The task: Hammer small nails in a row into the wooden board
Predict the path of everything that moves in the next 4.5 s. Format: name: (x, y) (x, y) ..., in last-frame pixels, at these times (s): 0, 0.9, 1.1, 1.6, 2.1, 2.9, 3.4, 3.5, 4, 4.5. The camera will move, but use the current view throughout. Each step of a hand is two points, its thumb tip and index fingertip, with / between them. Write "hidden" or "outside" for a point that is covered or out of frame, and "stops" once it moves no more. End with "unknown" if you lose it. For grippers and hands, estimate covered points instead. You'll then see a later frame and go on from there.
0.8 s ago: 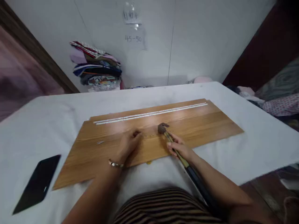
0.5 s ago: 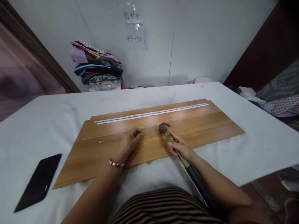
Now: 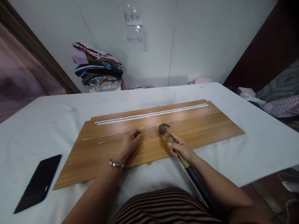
right hand: (168, 144)/(164, 132) (169, 144)/(164, 132) (169, 143)/(165, 131) (171, 142)/(169, 139) (168, 142)/(166, 139) (169, 141)/(166, 140) (168, 142)/(167, 141) (169, 142)/(168, 142) (168, 142)/(169, 142) (168, 142)/(170, 145)

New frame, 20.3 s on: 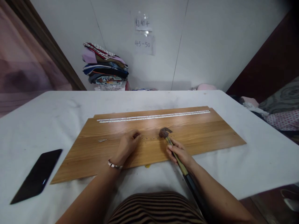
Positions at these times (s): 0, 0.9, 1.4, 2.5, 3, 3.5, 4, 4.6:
left hand: (140, 136)/(141, 136) (139, 135)/(142, 134) (139, 135)/(140, 130) (139, 135)/(141, 135) (139, 135)/(140, 136) (139, 135)/(140, 136) (138, 135)/(140, 135) (139, 134)/(141, 133)

